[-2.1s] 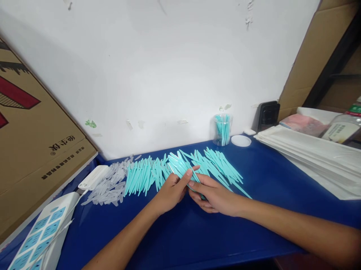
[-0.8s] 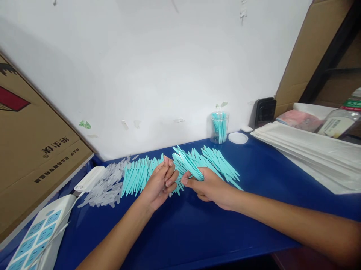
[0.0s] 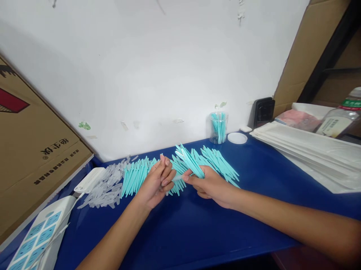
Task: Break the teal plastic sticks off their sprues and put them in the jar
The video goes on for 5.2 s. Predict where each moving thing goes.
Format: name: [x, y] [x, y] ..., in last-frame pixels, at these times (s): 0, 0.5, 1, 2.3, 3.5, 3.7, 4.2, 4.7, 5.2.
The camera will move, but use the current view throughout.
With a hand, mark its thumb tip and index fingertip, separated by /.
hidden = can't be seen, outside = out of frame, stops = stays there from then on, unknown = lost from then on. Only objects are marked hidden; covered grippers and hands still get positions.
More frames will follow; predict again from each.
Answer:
bunch of teal plastic sticks: [192, 164] [196, 158] [194, 157] [199, 154] [197, 157] [197, 156] [197, 157] [196, 159] [196, 162]
handful of clear plastic caps: [164, 159] [182, 177] [166, 164] [170, 162] [156, 174] [158, 173] [160, 172] [163, 162] [166, 160]
left hand: [166, 154]/[168, 166] [186, 173]/[186, 184] [175, 161]/[174, 167] [172, 159]/[175, 163] [157, 172]/[157, 162] [161, 173]/[157, 162] [165, 167]/[160, 162] [169, 157]/[169, 160] [169, 157]/[170, 157]
right hand: [182, 175]/[186, 178] [187, 172]/[192, 176] [193, 160]/[199, 170] [198, 157]/[205, 164] [195, 160]/[203, 166] [196, 160]/[204, 167] [195, 160]/[206, 166] [195, 160]/[208, 167] [195, 165]/[206, 172]

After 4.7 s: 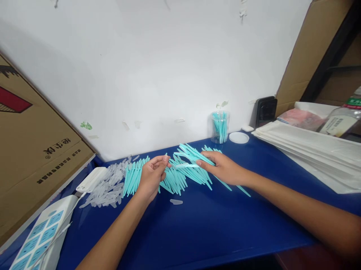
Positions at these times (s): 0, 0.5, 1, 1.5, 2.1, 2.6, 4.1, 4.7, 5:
left hand: [170, 157]/[170, 160] [170, 157]/[171, 157] [171, 157]/[172, 159] [176, 162]/[175, 166] [165, 175]/[166, 160] [175, 167]/[174, 157] [171, 159]/[173, 155] [172, 159]/[172, 151] [172, 160]/[171, 150]
right hand: [197, 160]/[209, 166] [196, 165]/[208, 172] [197, 160]/[208, 168] [196, 163]/[204, 172] [198, 158]/[210, 166] [199, 156]/[209, 165] [199, 159]/[201, 168] [198, 162]/[208, 170] [198, 166]/[211, 170]

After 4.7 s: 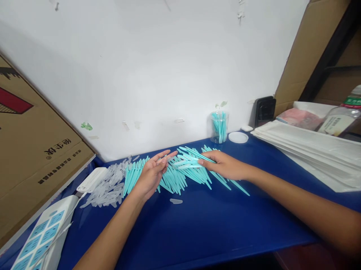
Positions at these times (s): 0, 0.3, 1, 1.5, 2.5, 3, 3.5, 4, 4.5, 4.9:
bunch of teal plastic sticks: [197, 160] [196, 163] [196, 166] [194, 170] [197, 163] [196, 163] [197, 163] [197, 164] stops
left hand: [171, 159]/[171, 151] [171, 160]/[170, 150] [171, 161]/[169, 147] [176, 165]/[169, 148] [171, 161]/[170, 153] [170, 157]/[171, 168] [172, 161]/[172, 164] [173, 163]/[174, 160] [174, 162]/[173, 159] [178, 164]/[175, 157]
right hand: [198, 161]/[208, 169] [197, 165]/[210, 170] [197, 170]/[210, 174] [196, 174]/[211, 177] [196, 166]/[210, 172] [197, 166]/[211, 171] [197, 166]/[212, 170] [198, 168]/[211, 173] [199, 169]/[211, 173] [198, 171]/[211, 174]

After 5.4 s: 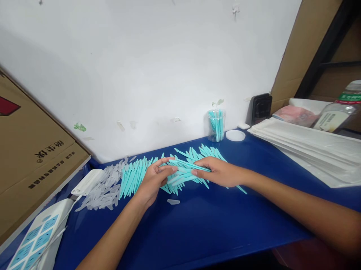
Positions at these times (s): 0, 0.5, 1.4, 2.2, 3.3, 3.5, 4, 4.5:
left hand: [176, 166]/[175, 159] [160, 154]/[162, 152] [162, 156]/[166, 156] [166, 157]/[164, 156] [177, 168]/[178, 169] [177, 170]/[177, 171] [173, 165]/[174, 166] [178, 170]/[178, 172]
right hand: [192, 175]/[205, 177] [193, 169]/[208, 171] [193, 169]/[209, 170] [194, 173]/[208, 174] [195, 180]/[210, 180] [196, 179]/[211, 179] [197, 177]/[212, 175] [196, 178]/[212, 179]

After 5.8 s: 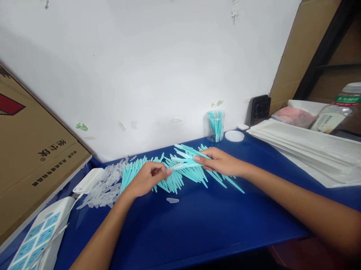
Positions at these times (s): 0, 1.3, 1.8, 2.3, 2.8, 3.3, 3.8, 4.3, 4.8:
bunch of teal plastic sticks: [192, 158] [193, 176] [193, 172] [193, 171] [193, 170] [191, 176] [192, 173] [192, 168] [195, 163]
clear plastic cap: [173, 200] [165, 160] [171, 162] [171, 159] [172, 162] hidden hidden hidden hidden
left hand: [173, 173]/[168, 184] [168, 160]/[167, 157] [172, 162]/[170, 161] [169, 160]/[169, 155] [168, 159]/[169, 163] [177, 168]/[176, 173] [166, 157]/[168, 164] [150, 158]/[147, 162] [120, 194]/[115, 190]
right hand: [195, 159]/[209, 168] [195, 168]/[205, 189] [195, 166]/[201, 186] [194, 167]/[200, 184] [194, 168]/[201, 185] [193, 173]/[207, 188] [193, 170]/[204, 186] [194, 164]/[211, 166] [195, 158]/[209, 165]

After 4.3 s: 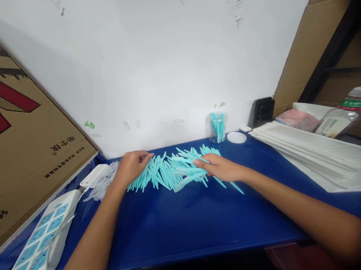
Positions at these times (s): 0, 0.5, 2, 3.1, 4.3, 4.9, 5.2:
bunch of teal plastic sticks: [192, 167] [195, 163] [196, 179] [189, 172] [230, 103] [219, 116] [217, 118]
left hand: [152, 157]/[149, 160] [123, 189]/[119, 186] [189, 164]/[189, 163] [212, 167]/[206, 171] [183, 154]/[191, 165] [194, 161]/[195, 170] [196, 163]/[195, 170]
right hand: [194, 163]/[211, 166] [195, 158]/[209, 165] [196, 175]/[211, 174] [183, 208]/[189, 206] [232, 103]/[242, 106] [218, 112]/[235, 108] [210, 111]/[229, 107]

